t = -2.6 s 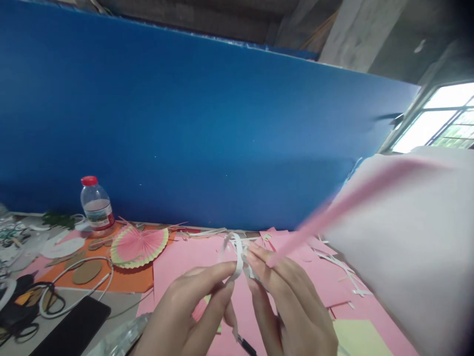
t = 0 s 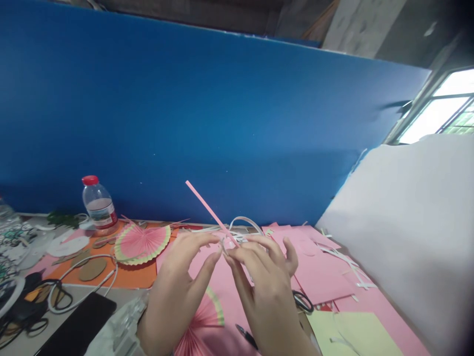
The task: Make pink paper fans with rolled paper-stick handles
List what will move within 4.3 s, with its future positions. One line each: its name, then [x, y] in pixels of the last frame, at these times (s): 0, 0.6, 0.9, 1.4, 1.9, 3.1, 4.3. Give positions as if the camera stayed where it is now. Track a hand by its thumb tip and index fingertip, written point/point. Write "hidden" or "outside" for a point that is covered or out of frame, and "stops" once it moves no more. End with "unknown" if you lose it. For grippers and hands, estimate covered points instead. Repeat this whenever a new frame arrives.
pink rolled paper stick: [210, 212] [219, 197] [224, 211] [263, 305] [215, 314] [204, 296] [209, 293]
thin white tape roll: [244, 235] [217, 280] [230, 274] [266, 350] [240, 355] [242, 344] [228, 331]
left hand: [214, 251]/[220, 239] [211, 251]/[223, 249] [197, 242]/[206, 240] [222, 352]/[228, 352] outside/[215, 355] [186, 328]/[196, 325] [185, 322]/[193, 323]
right hand: [234, 256]/[228, 261] [231, 258]/[219, 240] [246, 251]/[233, 252] [279, 315]/[269, 308] [227, 353]/[225, 355] [216, 337]/[210, 342] [217, 328]/[209, 326]

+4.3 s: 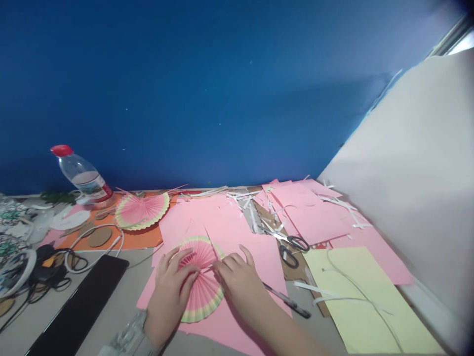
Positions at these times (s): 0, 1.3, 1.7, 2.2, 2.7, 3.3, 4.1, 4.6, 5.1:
pink rolled paper stick: [212, 246] [231, 248] [232, 249] [231, 252] [234, 257] [284, 129] [292, 105] [277, 102] [204, 140]
thin white tape roll: [231, 272] [243, 265] [243, 264] [243, 264] [247, 269] [267, 171] [263, 162] [251, 163] [189, 191]
left hand: [192, 270]/[200, 270] [196, 272]/[202, 267] [196, 272]/[201, 269] [196, 272]/[201, 270] [199, 290]/[207, 281] [247, 291]/[231, 252] unknown
right hand: [221, 271]/[214, 271] [247, 278]/[244, 285] [247, 275]/[244, 284] [246, 276]/[242, 285] [257, 272]/[251, 276] [266, 201]/[265, 203] [271, 187]/[264, 199] [260, 193]/[255, 206] [212, 221]/[199, 219]

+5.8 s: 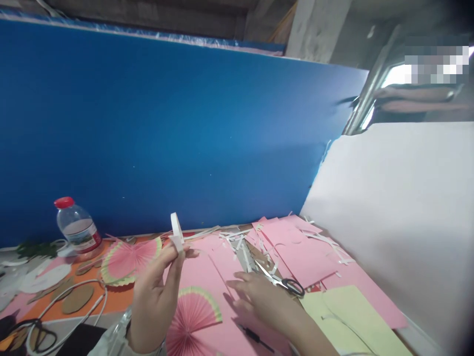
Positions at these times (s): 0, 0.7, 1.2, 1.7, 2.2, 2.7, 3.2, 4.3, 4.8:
thin white tape roll: [177, 233] [176, 238] [151, 232] [166, 241] [176, 243] [194, 259] [204, 272] [208, 275] [208, 278]
black-handled scissors: [283, 284] [284, 289] [286, 278] [306, 261] [273, 266] [243, 271] [240, 283] [239, 305] [240, 307]
left hand: [182, 257]/[190, 251] [181, 266]/[189, 252] [167, 252]/[177, 250] [177, 256]/[186, 245] [183, 260]/[193, 249] [196, 275]/[206, 285] [202, 279]/[205, 301] [206, 287]/[212, 304] [206, 289]/[220, 295]
right hand: [241, 296]/[230, 286] [296, 292]/[294, 294] [312, 284]/[297, 277] [320, 268]/[313, 253] [280, 277]/[273, 258] [260, 284]/[245, 258] [259, 301]/[244, 280] [244, 330]/[258, 333] [247, 332]/[262, 340]

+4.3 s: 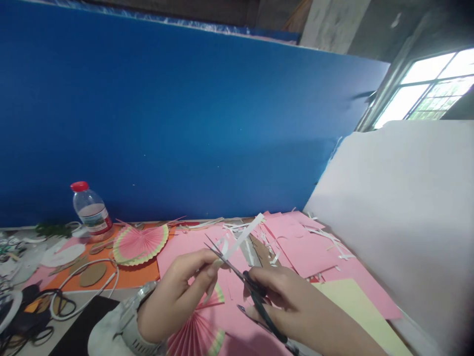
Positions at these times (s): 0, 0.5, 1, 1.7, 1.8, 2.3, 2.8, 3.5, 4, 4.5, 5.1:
thin white tape roll: [220, 252] [220, 255] [221, 256] [221, 266] [221, 266] [219, 271] [187, 234] [182, 239] stops
black-handled scissors: [246, 282] [246, 284] [246, 286] [245, 289] [245, 289] [249, 293] [280, 275] [265, 286] [264, 289] [289, 290] [298, 281]
cut strip of white tape: hidden hidden hidden hidden hidden hidden hidden hidden [233, 259] [195, 217] [195, 242]
left hand: [216, 264]/[221, 280] [216, 266]/[229, 272] [218, 264]/[222, 280] [220, 263]/[221, 283] [220, 263]/[218, 287] [218, 270]/[224, 283] [193, 230]/[193, 240] [194, 239]/[192, 229] [225, 257]/[226, 264] [183, 232]/[182, 231] [172, 248]/[174, 228]
right hand: [249, 304]/[262, 307] [252, 306]/[265, 313] [250, 312]/[267, 316] [245, 314]/[262, 319] [245, 318]/[260, 322] [260, 324]/[256, 330] [283, 295]/[278, 310] [269, 302]/[260, 313] [275, 307]/[260, 319] [294, 306]/[282, 312] [310, 282]/[305, 283]

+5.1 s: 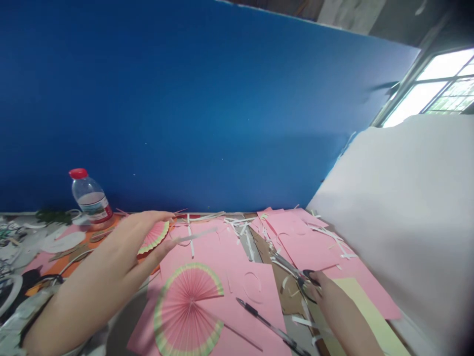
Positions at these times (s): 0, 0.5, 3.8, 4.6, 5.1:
pink rolled paper stick: [228, 281] [228, 281] hidden hidden [217, 256]
black-handled scissors: [298, 277] [274, 255] hidden [320, 269] [320, 269]
right hand: [310, 278]/[305, 279] [269, 255]/[270, 252] unknown

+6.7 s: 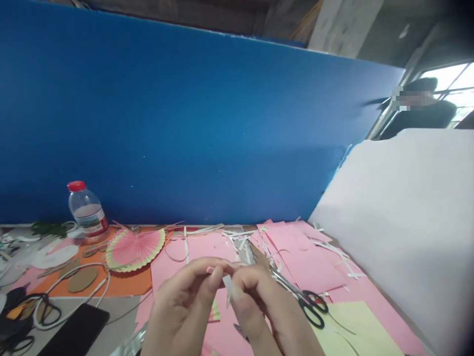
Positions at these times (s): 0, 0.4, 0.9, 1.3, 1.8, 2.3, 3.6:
pink rolled paper stick: [213, 270] [224, 271] [230, 271] [231, 268] [232, 266] [233, 266] [220, 260]
cut strip of white tape: [229, 287] [234, 278] [235, 274] [235, 270] [235, 268] [236, 268] hidden
left hand: [222, 269]/[230, 267] [228, 272]/[240, 259] [235, 272]/[249, 250] [235, 273]/[247, 248] [236, 270]/[246, 248] [237, 273]/[248, 248] [213, 253]/[227, 247]
right hand: [233, 281]/[232, 306] [241, 278]/[239, 299] [242, 274]/[241, 294] [240, 269]/[238, 287] [241, 267]/[240, 285] [243, 265]/[245, 287] [229, 270]/[217, 262]

